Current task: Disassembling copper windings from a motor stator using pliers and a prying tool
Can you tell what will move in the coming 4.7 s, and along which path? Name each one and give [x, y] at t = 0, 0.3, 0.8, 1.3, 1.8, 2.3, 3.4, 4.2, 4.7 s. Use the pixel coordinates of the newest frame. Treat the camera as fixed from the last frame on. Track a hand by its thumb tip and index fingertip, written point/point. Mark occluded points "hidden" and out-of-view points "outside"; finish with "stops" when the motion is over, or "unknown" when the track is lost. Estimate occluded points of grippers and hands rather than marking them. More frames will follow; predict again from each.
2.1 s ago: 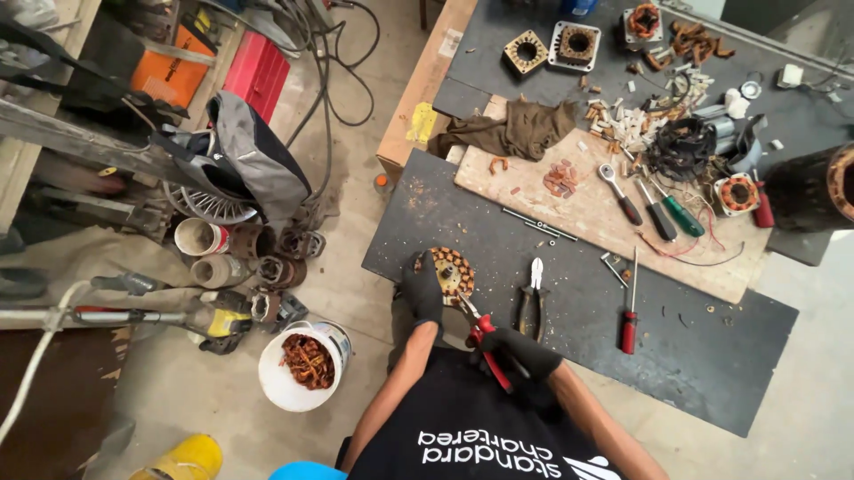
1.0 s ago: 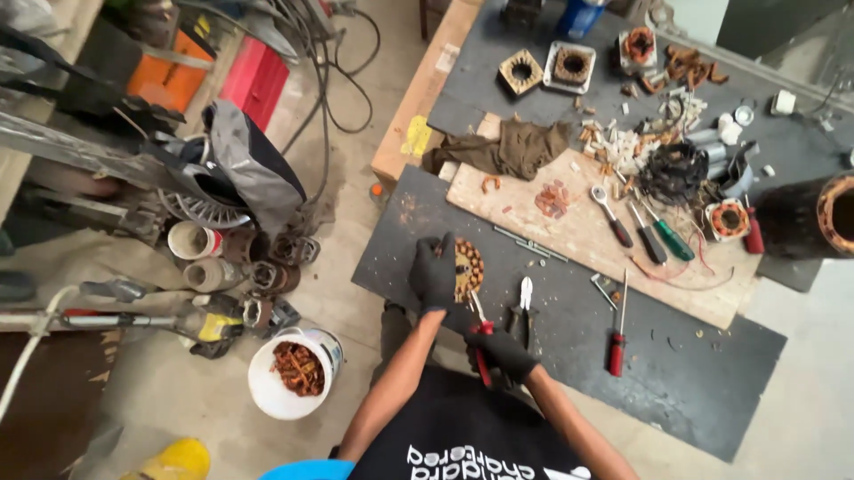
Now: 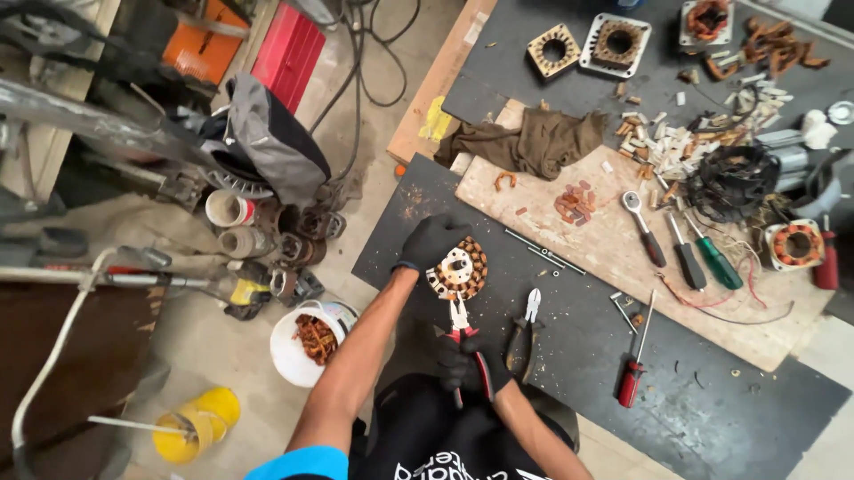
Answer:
round motor stator with copper windings: [456, 269] [446, 261] [441, 257] [445, 261] [452, 271] [448, 280] [452, 278] stops
red-handled combination pliers: [463, 339] [458, 329] [439, 321] [454, 325] [440, 340] [445, 350] [484, 361] [489, 212] [525, 289]
small copper coil piece: hidden hidden hidden hidden hidden hidden [509, 318] [510, 175] [512, 161]
left hand: [472, 229]/[459, 231] [465, 237]/[450, 236] [453, 229]/[439, 238] [458, 236]/[446, 241] [473, 254]/[462, 250] [475, 265]/[463, 256] [456, 254]/[450, 237] [442, 270]/[433, 246] [444, 260]/[438, 250]
right hand: [443, 342]/[442, 348] [447, 333]/[449, 341] [429, 330]/[433, 339] [445, 336]/[443, 348] [436, 335]/[424, 348] [422, 343]/[440, 340] [473, 343]/[477, 344] [487, 236]/[476, 211] [515, 301]/[509, 299]

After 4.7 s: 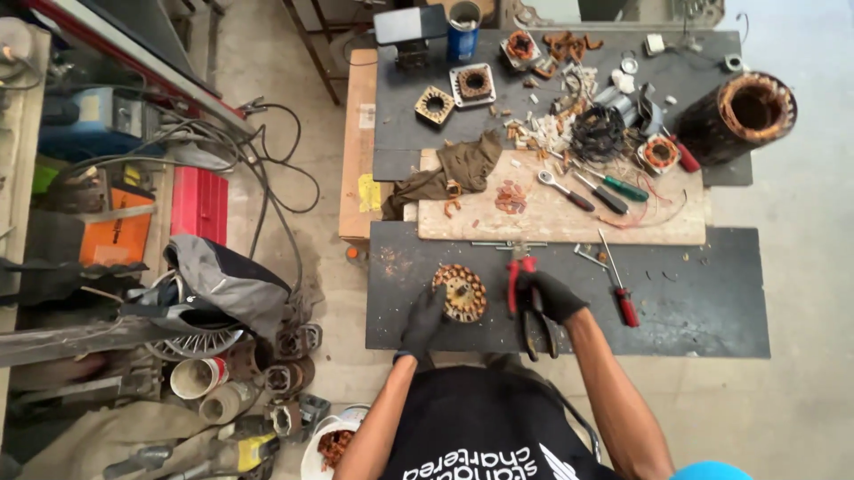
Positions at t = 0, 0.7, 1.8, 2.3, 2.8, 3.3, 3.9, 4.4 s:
round motor stator with copper windings: [458, 293] [462, 289] [470, 278] [482, 275] [462, 277] [470, 275] stops
red-handled combination pliers: [522, 271] [592, 291] [595, 298] stops
left hand: [448, 286]/[436, 284] [467, 304]/[457, 313] [483, 260]/[474, 276] [488, 287]/[475, 268] [465, 284]/[463, 277] [489, 276]/[481, 272] [489, 283]/[481, 279] [484, 287]/[479, 280]
right hand: [519, 285]/[514, 287] [583, 322]/[591, 315] [525, 317]/[543, 310] stops

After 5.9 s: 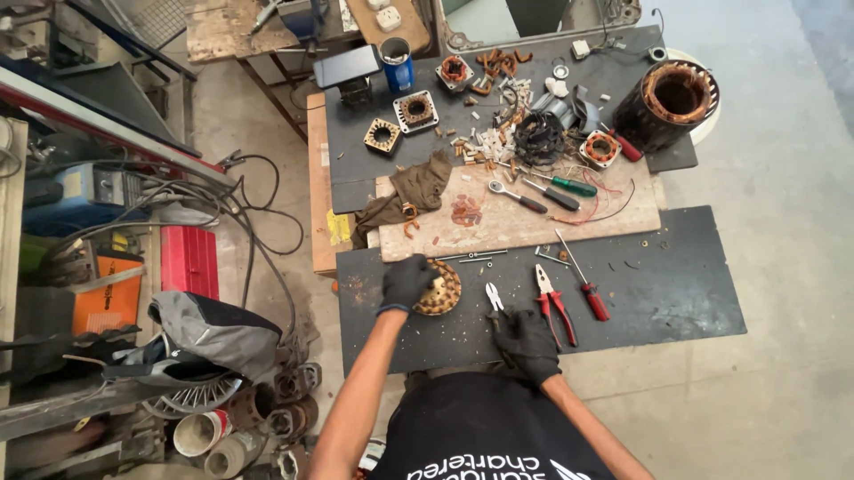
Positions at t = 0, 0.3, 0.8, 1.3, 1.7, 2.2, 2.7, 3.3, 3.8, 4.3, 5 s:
left hand: [435, 273]/[430, 274] [431, 298]/[422, 299] [439, 303]/[436, 302] [445, 298]/[439, 299] [440, 283]/[439, 282] [443, 288]/[444, 287] [438, 280]/[442, 275] [435, 277]/[440, 276] [422, 288]/[422, 285] [437, 305]/[442, 301] [428, 281]/[433, 274]

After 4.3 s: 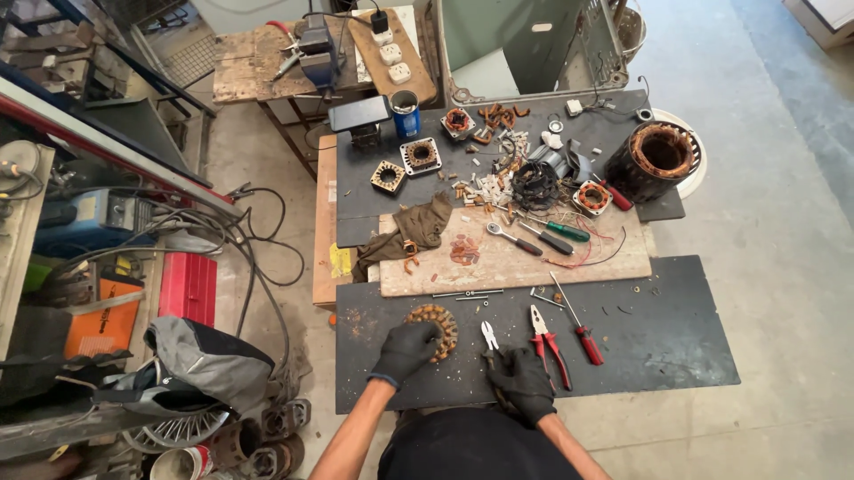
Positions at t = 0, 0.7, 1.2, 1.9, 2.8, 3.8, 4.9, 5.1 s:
left hand: [434, 340]/[439, 337] [426, 316]/[431, 310] [432, 325]/[436, 322] [430, 324]/[430, 327] [427, 327]/[429, 324] [437, 333]/[427, 311] [441, 332]/[443, 309] [441, 335]/[445, 311]
right hand: [488, 359]/[507, 374] [487, 361]/[507, 378] [488, 360]/[507, 376] [488, 364]/[505, 371] [488, 372]/[507, 364] [480, 382]/[505, 357] [488, 404]/[490, 371] [496, 381]/[498, 368]

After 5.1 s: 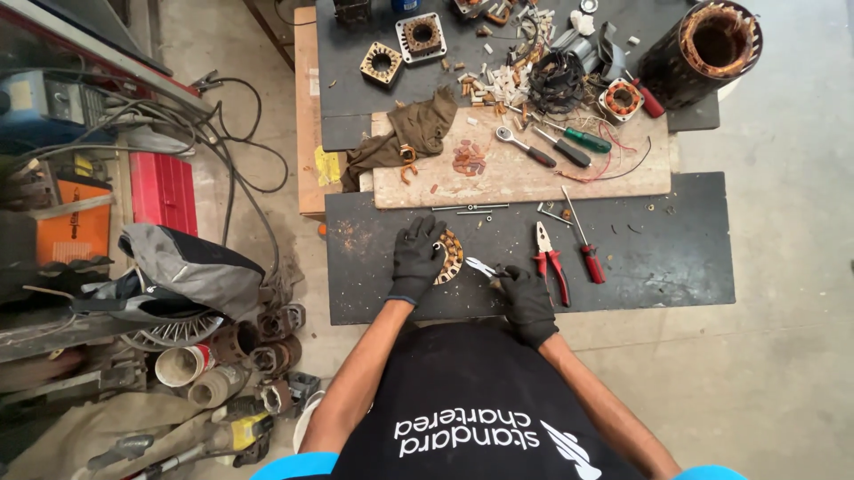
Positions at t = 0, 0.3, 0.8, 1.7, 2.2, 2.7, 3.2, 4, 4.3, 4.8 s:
black-handled cutting pliers: [498, 279] [495, 279] [492, 283] [489, 289] [490, 288] [490, 288] [489, 289] [484, 284] [480, 281] [477, 280]
left hand: [438, 249]/[443, 224] [439, 250]/[444, 224] [440, 252]/[448, 226] [442, 255]/[453, 229] [443, 255]/[454, 229] [444, 255]/[458, 231] [449, 244]/[449, 220] [450, 253]/[426, 237] [454, 255]/[427, 236] [459, 260]/[428, 231]
right hand: [493, 296]/[495, 282] [491, 311]/[493, 281] [489, 310]/[494, 286] [485, 314]/[485, 292] [482, 314]/[485, 291] [489, 319]/[495, 286] [490, 303]/[494, 284] [483, 294]/[480, 271] [475, 291]/[472, 268] [476, 293]/[474, 269]

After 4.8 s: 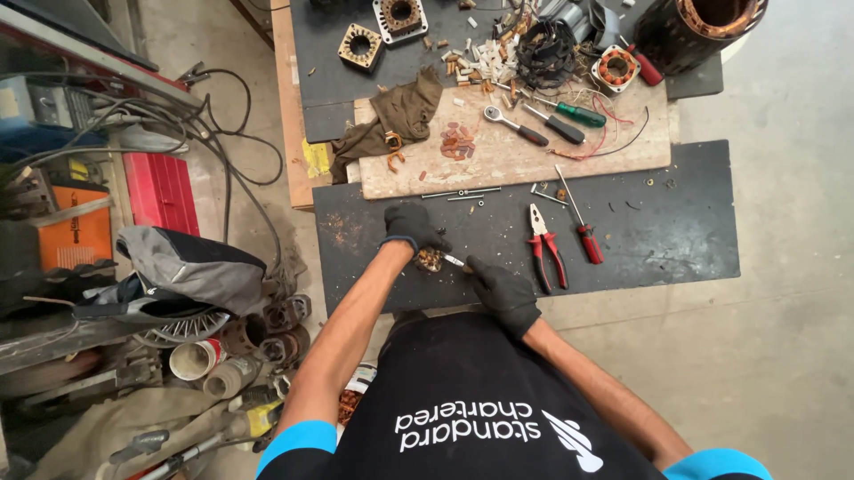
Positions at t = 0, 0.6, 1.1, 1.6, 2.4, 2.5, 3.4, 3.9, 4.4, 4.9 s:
left hand: [453, 251]/[421, 222] [451, 248]/[420, 221] [441, 250]/[420, 228] [430, 252]/[423, 230] stops

